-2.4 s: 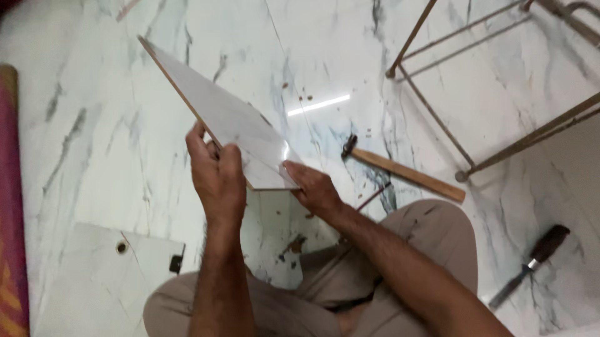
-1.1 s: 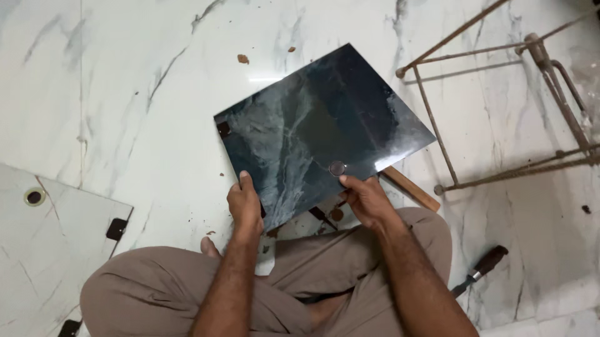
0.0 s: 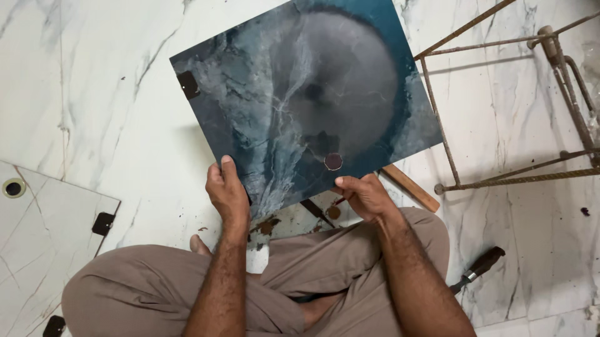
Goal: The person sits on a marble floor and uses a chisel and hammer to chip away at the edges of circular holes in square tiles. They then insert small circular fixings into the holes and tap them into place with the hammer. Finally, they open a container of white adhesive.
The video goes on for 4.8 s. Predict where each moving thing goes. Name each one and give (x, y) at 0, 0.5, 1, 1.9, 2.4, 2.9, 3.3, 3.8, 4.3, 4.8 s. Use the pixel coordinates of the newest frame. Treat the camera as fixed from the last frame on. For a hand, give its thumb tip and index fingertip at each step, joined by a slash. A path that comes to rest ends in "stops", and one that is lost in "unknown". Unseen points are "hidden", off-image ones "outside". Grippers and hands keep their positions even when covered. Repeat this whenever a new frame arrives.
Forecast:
square marble-patterned tile with hole and hinges: (305, 101) (303, 104) (301, 108) (294, 87) (200, 79) (172, 128) (167, 113) (192, 123) (215, 133) (242, 79)
small circular metal fixing: (334, 162) (332, 158) (330, 158) hidden hidden (206, 169) (216, 173) (289, 140) (336, 159) (336, 159)
left hand: (226, 158)/(234, 167) (231, 160)/(236, 173) (232, 161)/(236, 169) (302, 174)/(271, 144) (223, 177)/(213, 164) (187, 175)/(184, 169) (196, 178)/(192, 172) (198, 182)/(196, 173) (201, 179)/(202, 176) (225, 180)/(238, 194)
right hand: (340, 178)/(347, 188) (338, 176)/(332, 169) (338, 176)/(342, 184) (278, 172)/(281, 180) (222, 190)/(217, 186) (216, 197)/(212, 166) (220, 187)/(215, 171) (286, 153)/(284, 145) (317, 154)/(306, 159) (312, 109)/(308, 104)

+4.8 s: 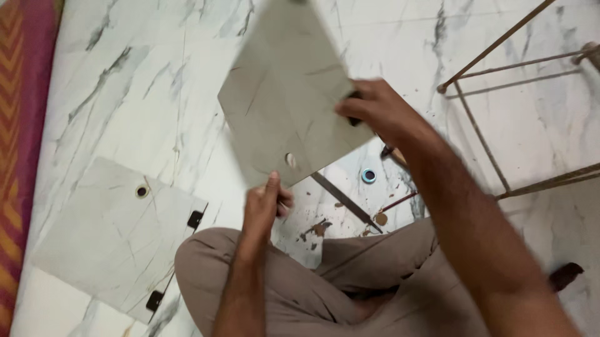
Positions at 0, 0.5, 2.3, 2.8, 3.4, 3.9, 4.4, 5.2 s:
square marble-patterned tile with hole and hinges: (289, 94) (253, 123) hidden hidden (219, 153) (223, 158) (224, 153) (219, 152)
flat metal file: (345, 200) (345, 200) (312, 163) (296, 155) (303, 159) (304, 159) (301, 155) (298, 158)
left hand: (275, 171)/(286, 188) (277, 102)/(262, 97) unknown
right hand: (336, 108)/(335, 108) (306, 93)/(305, 74) (328, 175)/(323, 159) (312, 158)/(301, 151) (313, 168)/(315, 157) (312, 166)/(325, 176) (321, 172)/(312, 155) (313, 166)/(315, 163)

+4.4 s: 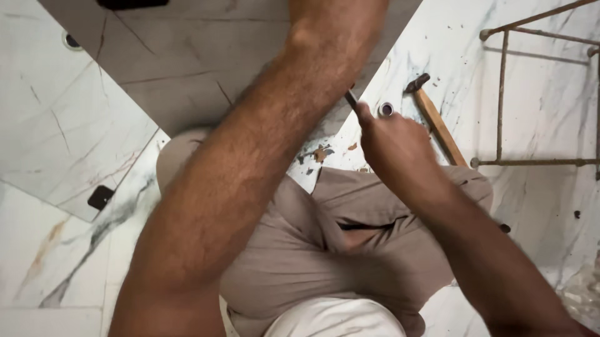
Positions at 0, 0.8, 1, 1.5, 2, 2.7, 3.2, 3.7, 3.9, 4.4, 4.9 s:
square marble-patterned tile with hole and hinges: (234, 51) (229, 48) (228, 53) (222, 52) (244, 50) (267, 55) (249, 50) (247, 41) (246, 49) (254, 26) (252, 64)
flat metal file: (353, 101) (353, 107) (350, 111) (360, 109) (358, 123) (350, 109) (357, 110) (355, 107) (352, 107) (362, 92) (350, 113)
left hand: (353, 8)/(341, 1) (356, 6)/(339, 3) (357, 6)/(338, 4) (363, 19)/(341, 10) (370, 29)/(345, 0) (369, 41)/(348, 2) (370, 30)/outside (370, 22)/outside (372, 20)/outside (366, 18)/outside (365, 17)/outside
right hand: (369, 131)/(359, 103) (367, 124)/(362, 116) (365, 133)/(362, 125) (356, 126)/(352, 111) (352, 129)/(347, 125) (346, 123)/(342, 98) (354, 122)/(351, 100) (364, 145)/(363, 108) (363, 127)/(367, 137) (377, 133)/(371, 97) (356, 129)/(353, 108)

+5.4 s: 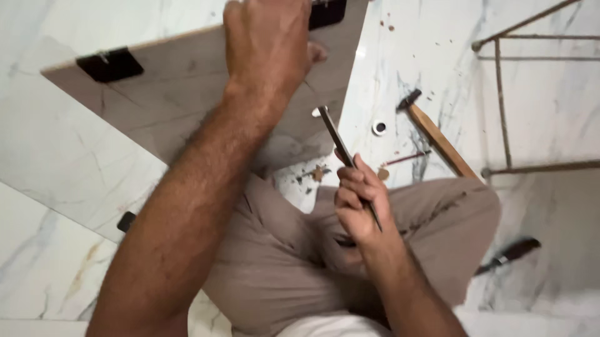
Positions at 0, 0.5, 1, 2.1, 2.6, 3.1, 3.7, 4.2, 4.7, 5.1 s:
square marble-patterned tile with hole and hinges: (220, 94) (247, 96) (251, 90) (238, 89) (220, 79) (204, 69) (238, 83) (231, 96) (220, 92) (220, 85)
small circular metal fixing: (380, 127) (380, 127) (380, 127) (380, 127) (380, 127) (380, 127) (380, 127) (369, 125) (316, 111) (317, 107)
flat metal file: (345, 157) (378, 139) (370, 129) (385, 140) (284, 147) (286, 171) (402, 208) (355, 197) stops
left hand: (322, 54)/(295, 25) (323, 63)/(289, 27) (326, 54)/(301, 14) (324, 38)/(289, 13) unknown
right hand: (345, 162)/(339, 150) (331, 145)/(331, 123) (328, 143)/(331, 126) (351, 155)/(349, 126) (337, 142)/(341, 125) (334, 136)/(333, 144) (376, 201)/(380, 199) (354, 132)/(361, 123) (307, 116)/(323, 97) (308, 108)/(321, 96)

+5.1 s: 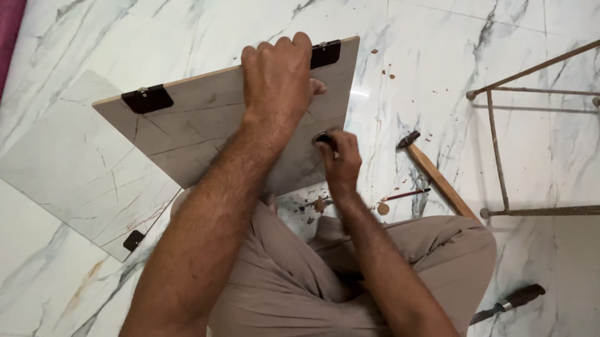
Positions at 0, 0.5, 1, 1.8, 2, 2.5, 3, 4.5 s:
square marble-patterned tile with hole and hinges: (244, 117) (245, 119) (247, 121) (253, 116) (245, 77) (250, 80) (266, 108) (282, 115)
small circular metal fixing: (324, 140) (322, 139) (324, 138) (320, 130) (312, 50) (199, 54) (222, 114) (166, 136)
flat metal file: (336, 208) (336, 208) (336, 208) (357, 210) (383, 209) (392, 209) (376, 195) (293, 201)
left hand: (323, 90)/(293, 62) (326, 89)/(296, 64) (329, 90)/(298, 64) (308, 64)/(290, 49) outside (204, 116)/(192, 119) (257, 167)/(263, 168) outside
right hand: (318, 143)/(329, 132) (322, 140)/(324, 130) (321, 143)/(327, 127) (345, 214)/(344, 194) (364, 205)/(366, 187) (372, 205)/(378, 188) (376, 194)/(387, 181) (330, 186)/(344, 184)

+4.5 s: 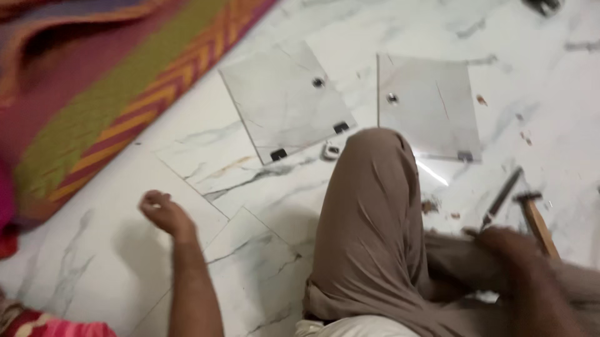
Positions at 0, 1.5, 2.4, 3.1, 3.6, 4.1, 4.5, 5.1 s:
white adhesive container with blue lid: hidden hidden outside outside (566, 48) (553, 115) (576, 130) (551, 118)
left hand: (157, 190)/(149, 192) (297, 179)/(289, 174) (422, 134)/(419, 128) (442, 139)/(420, 132) (434, 140)/(412, 136) (462, 113)/(434, 104) (375, 164)/(370, 152) (288, 214)/(259, 204)
right hand: (463, 223)/(465, 231) outside outside (556, 101)/(560, 102) (537, 89)/(559, 71) (482, 215)/(499, 196) (521, 184)/(546, 169) (532, 148)/(569, 128)

